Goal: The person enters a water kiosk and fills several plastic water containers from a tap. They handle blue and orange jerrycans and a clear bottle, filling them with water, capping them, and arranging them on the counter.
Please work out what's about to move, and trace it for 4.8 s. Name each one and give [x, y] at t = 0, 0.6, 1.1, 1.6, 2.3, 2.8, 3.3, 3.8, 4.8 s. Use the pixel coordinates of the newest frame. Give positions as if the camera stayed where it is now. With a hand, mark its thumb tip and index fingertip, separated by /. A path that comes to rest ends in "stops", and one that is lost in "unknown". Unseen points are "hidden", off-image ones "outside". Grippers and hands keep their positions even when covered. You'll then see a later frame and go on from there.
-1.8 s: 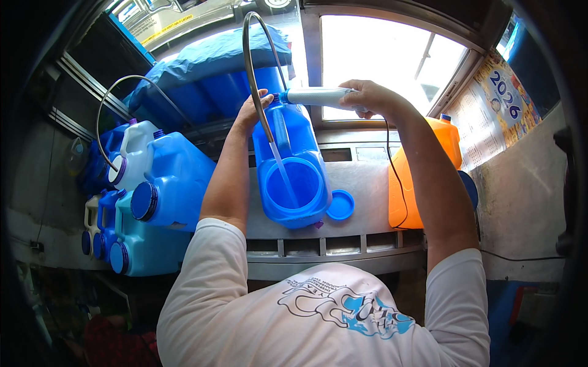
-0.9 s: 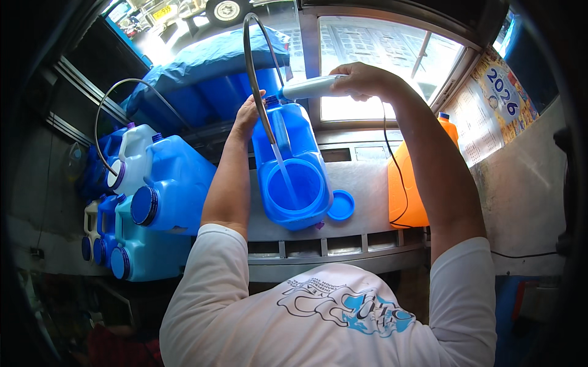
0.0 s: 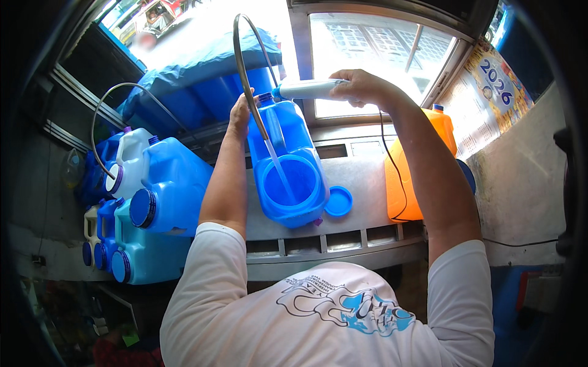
white and blue heat gun: [312, 89] [378, 144] [372, 220] [360, 229] [345, 227] [344, 227] [346, 224] [342, 234] [313, 241]
left hand: [248, 92]/[252, 90] [220, 158]/[224, 157] [305, 221]/[306, 225] [303, 213]/[312, 216] [305, 212]/[309, 216] [305, 212]/[309, 216] [303, 212]/[309, 216] [297, 227]/[299, 230] [242, 304]/[240, 305]
right hand: [332, 96]/[330, 84] [395, 164]/[384, 146] [386, 235]/[382, 226] [371, 240]/[368, 233] [356, 239]/[353, 231] [357, 238]/[354, 231] [357, 231]/[353, 225] [352, 246]/[349, 237] [307, 258]/[323, 245]

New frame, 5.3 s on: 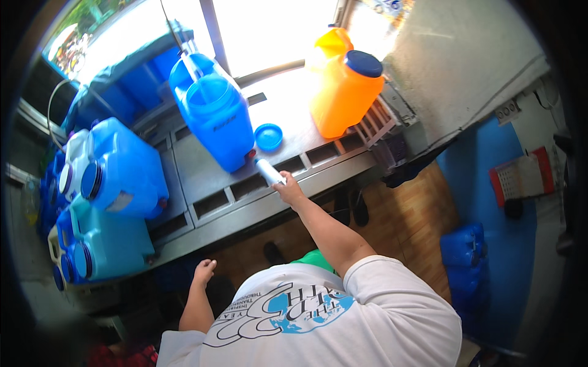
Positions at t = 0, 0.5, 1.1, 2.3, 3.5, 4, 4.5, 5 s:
white and blue heat gun: [269, 172] [395, 117] [393, 95] stops
orange jerrycan with dark blue lid: [343, 85] [343, 85] [338, 79] [338, 78] [342, 99] [353, 110] [327, 121] [328, 122]
left hand: [215, 262]/[213, 263] [278, 179]/[266, 164] [355, 87]/[336, 55] [356, 89]/[333, 58] [347, 148]/[320, 88] [327, 79]/[301, 62] [325, 58]/[312, 56] [328, 58]/[308, 53]
right hand: [272, 185]/[282, 170] [404, 138]/[402, 124] [403, 107]/[402, 102] [357, 66]/[360, 58] [389, 149]/[390, 149] [393, 140]/[390, 139] [397, 152]/[401, 146] [394, 146]/[396, 144]

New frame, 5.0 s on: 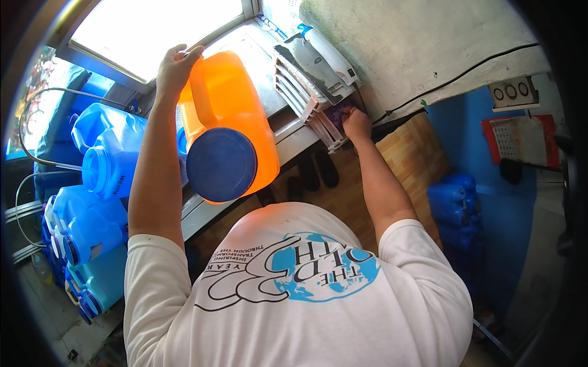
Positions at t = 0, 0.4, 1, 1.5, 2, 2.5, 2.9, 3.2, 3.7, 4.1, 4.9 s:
orange jerrycan with dark blue lid: [227, 124] [231, 126] [233, 121] [241, 120] [233, 119] [233, 119] [233, 121] [238, 120] stops
purple plastic shrink seal: hidden hidden hidden hidden hidden hidden hidden [312, 39] [255, 30] [254, 24] [240, 22]
left hand: [199, 49]/[184, 47] [204, 56]/[193, 51] [208, 54]/[200, 52] [214, 51]/[206, 49] [211, 54]/[201, 50] [210, 54]/[200, 50] [208, 55]/[198, 51] [216, 45]/[197, 28] [199, 36]/[201, 21] [189, 34]/[194, 24] [190, 43]/[196, 40]
right hand: [341, 115]/[345, 112] [345, 118]/[347, 114] [349, 109]/[349, 107] [353, 109]/[354, 107] [353, 113]/[353, 110] [355, 115]/[356, 111] [355, 108]/[355, 102] [311, 42]/[313, 26] [230, 27]/[229, 21] [232, 19]/[234, 11] [194, 27]/[199, 26]

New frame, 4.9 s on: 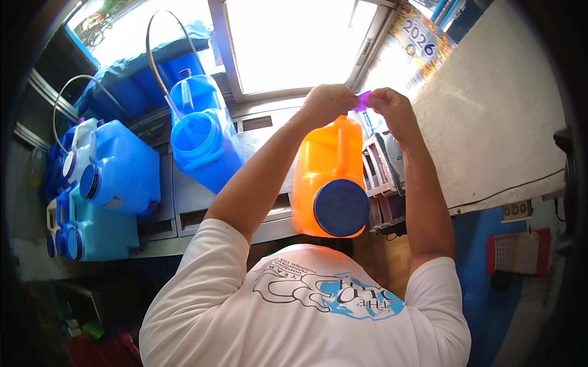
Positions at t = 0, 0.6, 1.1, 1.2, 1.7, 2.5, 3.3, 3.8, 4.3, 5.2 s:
orange jerrycan with dark blue lid: [330, 176] [332, 174] [333, 176] [333, 176] [333, 176] [334, 178] [318, 181] [309, 156] [303, 159] [309, 165]
purple plastic shrink seal: [363, 100] [362, 103] [352, 107] [350, 107] [341, 113] [362, 126] [362, 126] [362, 126] [362, 126] [336, 147]
left hand: [352, 104]/[354, 104] [347, 109]/[336, 99] [341, 114]/[335, 105] [340, 112]/[335, 103] [335, 109]/[336, 98] [345, 118]/[339, 112] [327, 115]/[321, 106] [310, 95]/[306, 90] [298, 101]/[296, 94] [305, 100]/[303, 96]
right hand: [369, 98]/[367, 98] [368, 96]/[367, 97] [359, 100]/[358, 102] [357, 99]/[356, 101] [350, 106]/[349, 107] [406, 138]/[406, 132] [355, 165]/[347, 171] [337, 144]/[340, 145] [344, 132]/[352, 132] [336, 153]/[332, 149]

